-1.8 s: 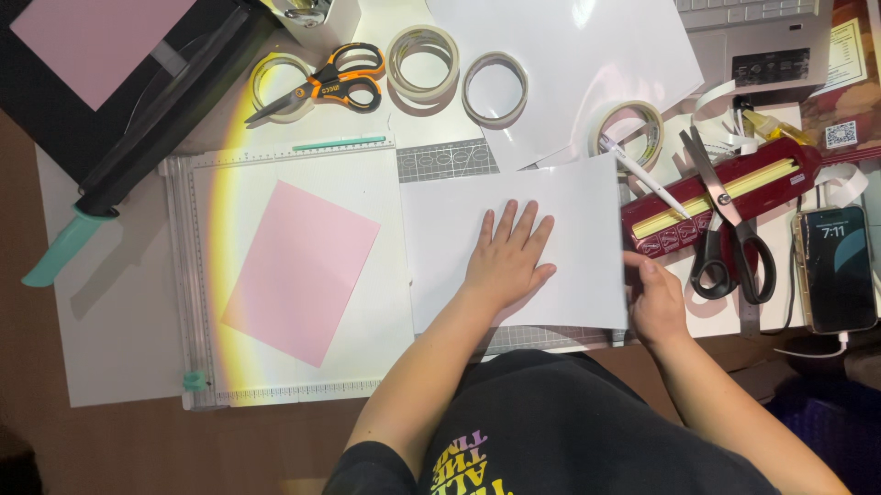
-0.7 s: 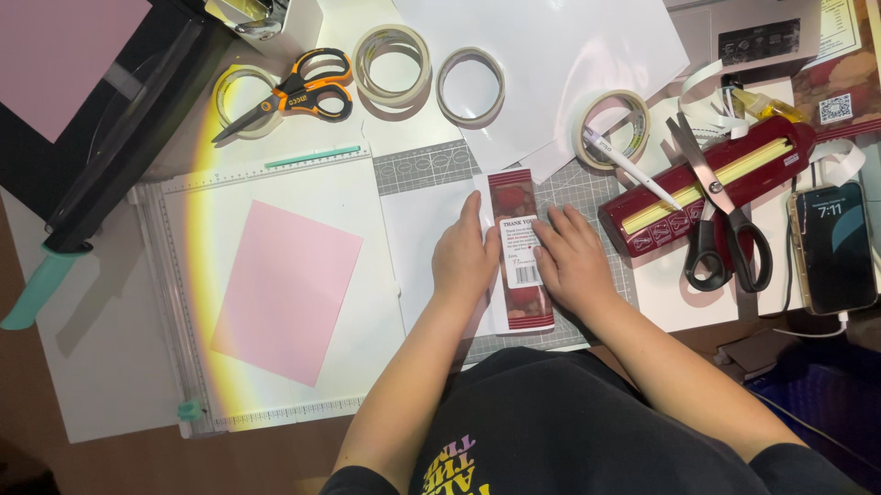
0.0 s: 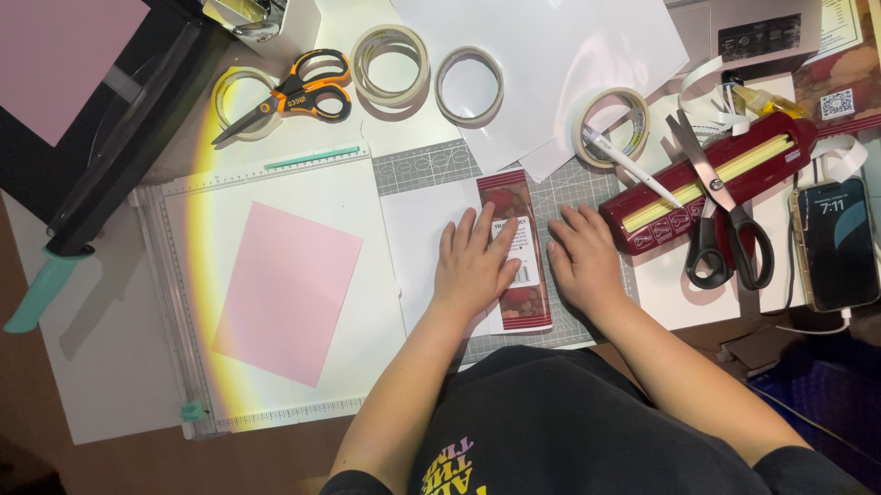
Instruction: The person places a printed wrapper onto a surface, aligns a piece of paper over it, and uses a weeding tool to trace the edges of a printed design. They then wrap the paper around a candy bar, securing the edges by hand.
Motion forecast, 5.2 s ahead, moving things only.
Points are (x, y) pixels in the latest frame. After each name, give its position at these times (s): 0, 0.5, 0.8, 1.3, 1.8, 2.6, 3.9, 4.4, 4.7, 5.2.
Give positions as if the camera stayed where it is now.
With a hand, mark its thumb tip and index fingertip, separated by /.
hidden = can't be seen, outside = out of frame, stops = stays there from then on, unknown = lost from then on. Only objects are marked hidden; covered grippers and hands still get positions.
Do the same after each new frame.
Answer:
right hand: (551, 242)/(551, 222) (547, 188)/(556, 195) (646, 171)/(674, 138) (537, 229)/(531, 207) (534, 214)/(526, 191) (534, 214)/(530, 181) (532, 207)/(530, 191) (535, 208)/(529, 182) (547, 252)/(543, 228) (545, 290)/(566, 265)

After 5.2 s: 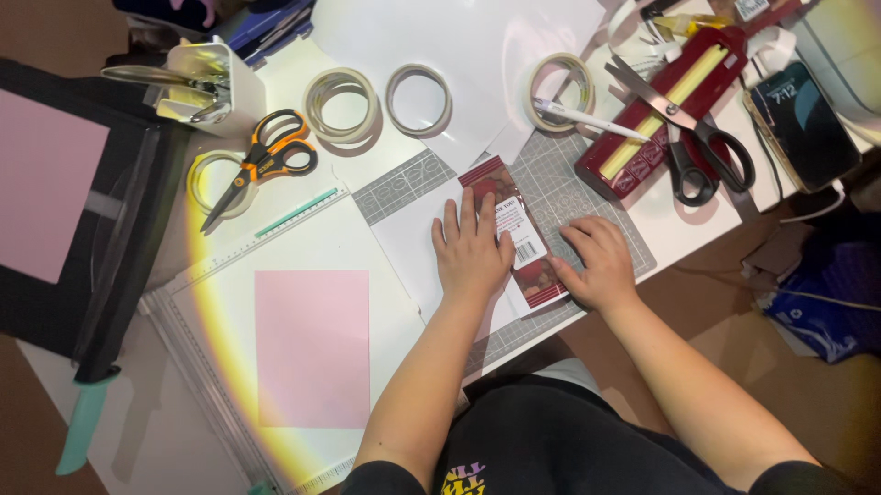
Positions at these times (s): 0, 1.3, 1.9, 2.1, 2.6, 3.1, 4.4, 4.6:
white paper wrapper with dark red print: (487, 247) (489, 245) (487, 245) (487, 244) (488, 252) (490, 259) (492, 292) (484, 271)
left hand: (506, 237)/(489, 195) (504, 234)/(487, 192) (503, 234)/(486, 191) (503, 235)/(485, 192) (502, 241)/(484, 200) (501, 243)/(486, 207) (511, 282)/(499, 246) (502, 259)/(490, 222)
right hand: (549, 259)/(560, 229) (553, 255)/(556, 232) (555, 261)/(556, 231) (557, 259)/(555, 232) (562, 261)/(556, 239) (554, 276)/(549, 255) (550, 329)/(550, 294) (543, 312)/(544, 266)

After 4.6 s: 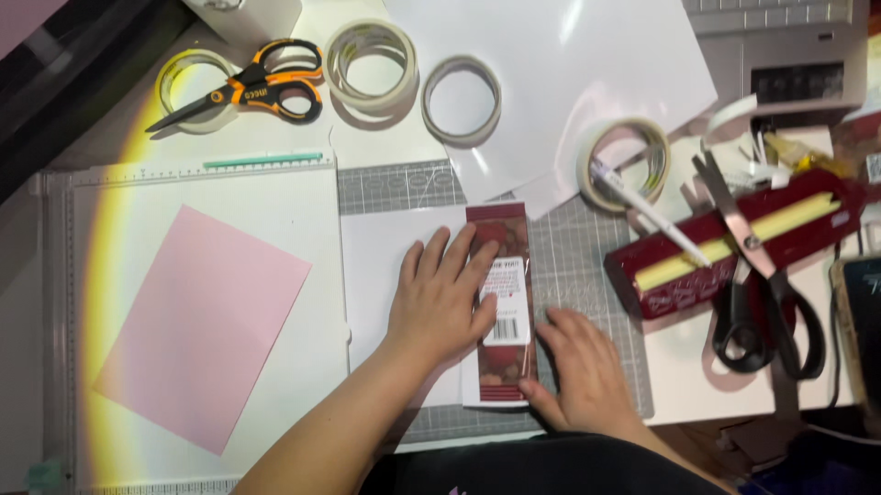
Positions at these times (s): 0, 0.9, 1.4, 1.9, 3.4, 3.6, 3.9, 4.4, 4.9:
white paper wrapper with dark red print: (465, 304) (470, 284) (471, 286) (470, 286) (478, 299) (478, 298) (478, 292) stops
left hand: (492, 295)/(491, 243) (495, 271)/(487, 223) (495, 267)/(491, 217) (500, 246)/(497, 197) (499, 247)/(500, 200) (498, 248)/(499, 200) (498, 248)/(499, 200) (521, 258)/(506, 227) (554, 334)/(519, 236)
right hand: (524, 383)/(542, 324) (543, 353)/(533, 299) (515, 242)/(511, 210) (518, 240)/(513, 206) (520, 247)/(512, 206) (522, 226)/(510, 188) (536, 242)/(519, 208) (566, 374)/(562, 346) (558, 404)/(553, 379)

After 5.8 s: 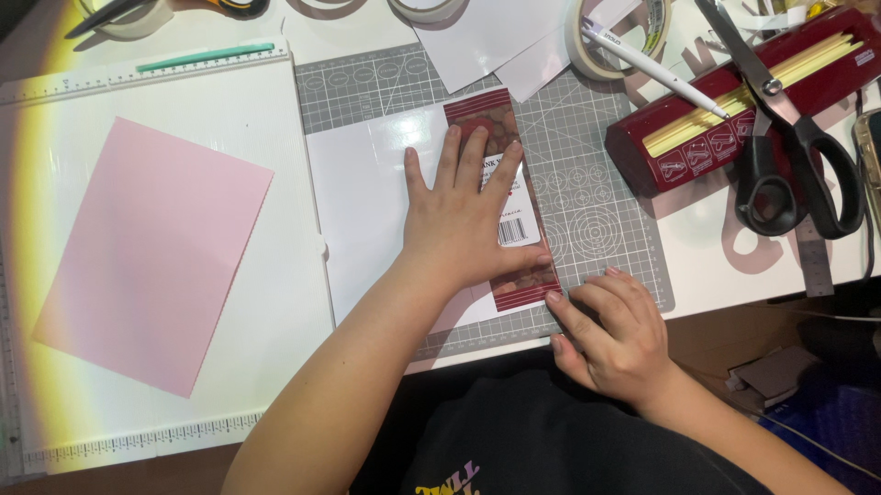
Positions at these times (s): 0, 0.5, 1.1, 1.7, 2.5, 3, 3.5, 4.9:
left hand: (554, 258)/(515, 144) (554, 255)/(515, 141) (545, 236)/(515, 142) (509, 209)/(498, 144) (456, 171)/(430, 119) (458, 169)/(434, 113) (458, 167)/(436, 112) (457, 170)/(456, 129)
right hand: (546, 336)/(545, 298) (561, 318)/(560, 285) (555, 319)/(559, 281) (534, 199)/(525, 160) (497, 155)/(499, 108) (486, 324)/(458, 267) (489, 311)/(459, 270) (487, 147)/(483, 98)

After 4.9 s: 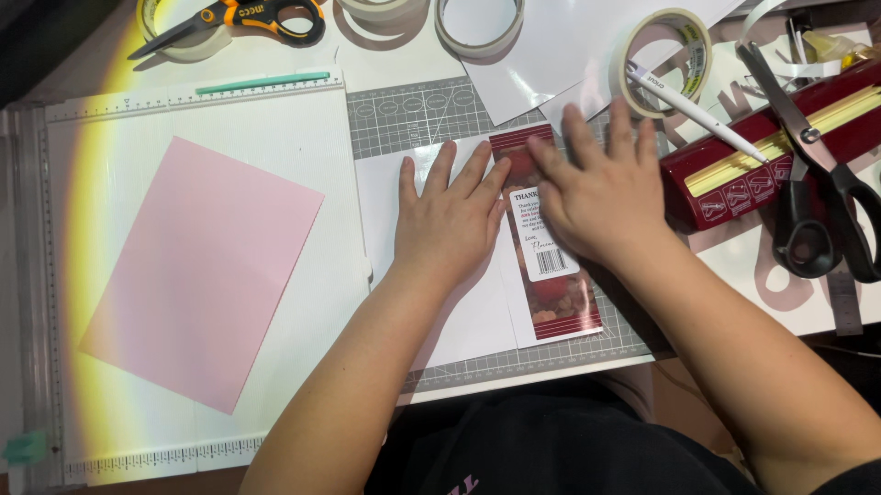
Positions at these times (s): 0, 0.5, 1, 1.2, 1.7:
left hand: (504, 200)/(504, 159) (523, 220)/(503, 159) (526, 225)/(505, 159) (529, 228)/(506, 159) (534, 243)/(506, 162)
right hand: (534, 178)/(528, 130) (567, 209)/(556, 171) (613, 341)/(591, 301) (626, 373)/(602, 345) (571, 249)/(569, 209)

